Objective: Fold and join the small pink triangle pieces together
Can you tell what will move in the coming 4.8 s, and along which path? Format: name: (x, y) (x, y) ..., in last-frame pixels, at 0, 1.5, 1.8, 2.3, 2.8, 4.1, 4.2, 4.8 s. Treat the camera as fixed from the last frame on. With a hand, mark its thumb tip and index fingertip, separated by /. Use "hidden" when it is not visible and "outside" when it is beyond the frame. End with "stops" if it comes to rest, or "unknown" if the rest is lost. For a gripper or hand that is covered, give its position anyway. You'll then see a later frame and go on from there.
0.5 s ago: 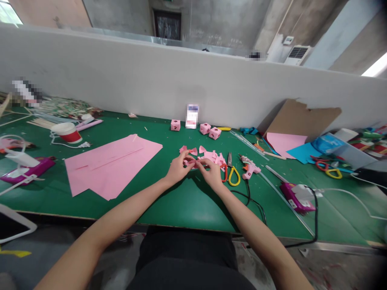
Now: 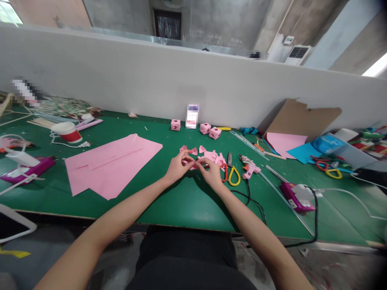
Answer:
left hand: (195, 163)/(192, 154) (192, 160)/(190, 153) (193, 161)/(192, 155) (195, 163)/(193, 154) (196, 166)/(195, 157) (193, 166)/(195, 161) (194, 166)/(196, 162) (195, 166)/(197, 164)

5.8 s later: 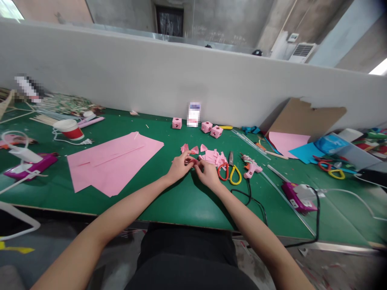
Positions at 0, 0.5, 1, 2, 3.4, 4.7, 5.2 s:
small folded pink paper piece: (194, 162) (193, 160) (194, 158) (197, 162) (194, 162) (195, 162) (173, 146)
left hand: (194, 162)/(195, 154) (193, 162)/(194, 154) (193, 161)/(193, 153) (196, 165)/(196, 156) (193, 165)/(194, 157) (198, 162)/(195, 155) (177, 146)/(174, 142)
right hand: (196, 165)/(196, 169) (199, 162)/(197, 158) (201, 160)/(197, 157) (197, 163)/(198, 163) (197, 165)/(197, 168) (195, 167)/(192, 166) (192, 168)/(189, 162)

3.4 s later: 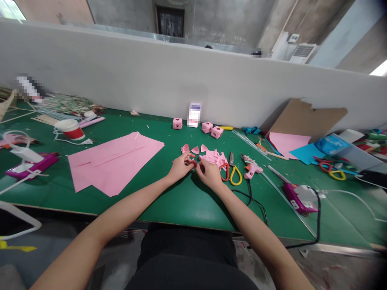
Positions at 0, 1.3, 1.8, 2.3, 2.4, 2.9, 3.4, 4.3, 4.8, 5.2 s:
small folded pink paper piece: (195, 163) (195, 162) (174, 146) (181, 150) (180, 149) (199, 162) stops
left hand: (194, 165)/(195, 158) (198, 162)/(196, 155) (178, 146)/(175, 142) (185, 152)/(182, 147) (183, 150)/(181, 147) (197, 164)/(197, 158) (198, 162)/(196, 158) (197, 162)/(194, 150) stops
right hand: (197, 165)/(198, 168) (196, 167)/(192, 166) (192, 168)/(190, 162) (192, 169)/(190, 161) (193, 169)/(191, 160) (206, 157)/(201, 157) (199, 161)/(197, 162) (196, 164)/(195, 164) (198, 164)/(196, 164) (199, 164)/(198, 166)

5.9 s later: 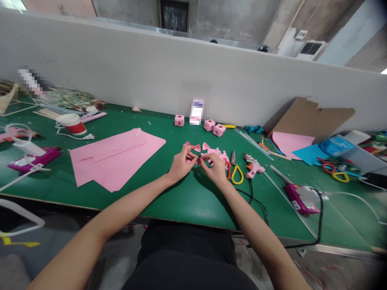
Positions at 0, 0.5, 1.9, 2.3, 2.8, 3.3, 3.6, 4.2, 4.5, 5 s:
small folded pink paper piece: (198, 160) (197, 157) (197, 159) (198, 160) (200, 158) (196, 157) (197, 161) (205, 156) (206, 156) (202, 158)
left hand: (196, 158)/(194, 148) (194, 155)/(192, 146) (196, 158)/(197, 150) (197, 161)/(199, 151) (197, 160)/(201, 156) (192, 154)/(192, 148) (195, 158)/(196, 150) (186, 153)/(188, 144) (187, 159)/(190, 149) (183, 156)/(190, 147)
right hand: (202, 160)/(202, 159) (207, 160)/(208, 161) (200, 161)/(199, 158) (201, 163)/(199, 162) (199, 162)/(201, 164) (205, 160)/(205, 161) (201, 160)/(199, 161) (213, 154)/(211, 155) (213, 153)/(211, 153) (204, 157)/(203, 157)

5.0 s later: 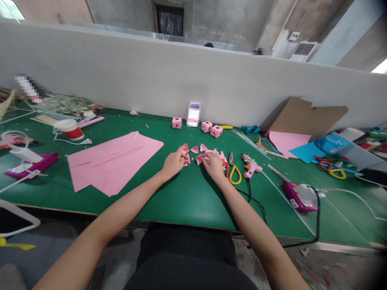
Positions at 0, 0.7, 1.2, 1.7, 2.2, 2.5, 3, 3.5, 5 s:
small folded pink paper piece: (200, 160) (197, 159) (198, 159) (194, 152) stops
left hand: (181, 158)/(188, 149) (178, 156)/(186, 151) (179, 157)/(186, 151) (177, 156)/(185, 151) (175, 154)/(183, 149) (175, 155)/(183, 149) (181, 149)/(187, 148) (187, 157)/(189, 146) (189, 154)/(185, 144)
right hand: (202, 158)/(201, 158) (201, 159)/(200, 153) (200, 158)/(199, 158) (197, 154)/(196, 153) (197, 154)/(195, 151) (189, 166)/(187, 162) (192, 161)/(189, 160) (196, 157)/(195, 156) (190, 159)/(182, 152)

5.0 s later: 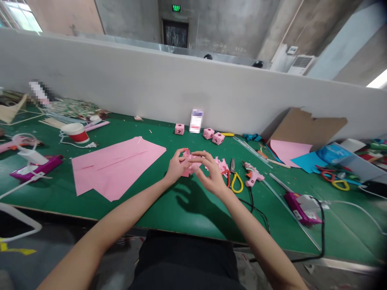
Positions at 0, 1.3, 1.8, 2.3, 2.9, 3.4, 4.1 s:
pink paper triangle: (189, 164) (195, 166) stops
left hand: (192, 161)/(188, 150) (201, 171)/(197, 158) (200, 170)/(197, 158) (201, 172)/(198, 160) stops
right hand: (194, 166)/(186, 159) (200, 167)/(200, 168) (201, 167)/(202, 162) (201, 167)/(200, 166) stops

